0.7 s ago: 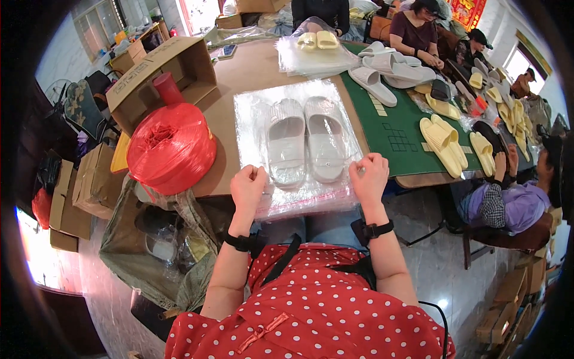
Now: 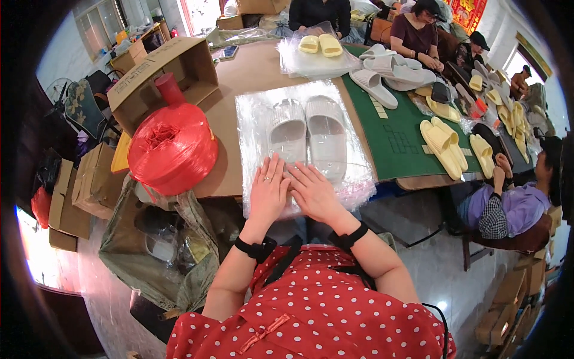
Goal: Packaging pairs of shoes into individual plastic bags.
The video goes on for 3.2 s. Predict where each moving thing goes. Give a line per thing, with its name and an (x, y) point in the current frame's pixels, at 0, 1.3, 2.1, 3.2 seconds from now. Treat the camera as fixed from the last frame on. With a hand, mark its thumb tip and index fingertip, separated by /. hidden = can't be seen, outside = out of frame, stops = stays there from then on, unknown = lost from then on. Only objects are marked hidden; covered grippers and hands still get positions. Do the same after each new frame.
pair of gray slippers in clear plastic bag: (307, 140) (306, 142) (310, 130) (299, 127)
left hand: (286, 180)/(282, 160) (286, 181)/(276, 160) (297, 174)/(282, 151) (299, 192)/(298, 172)
right hand: (291, 193)/(287, 172) (324, 176)/(340, 151) (332, 169)/(347, 155) (319, 177)/(335, 160)

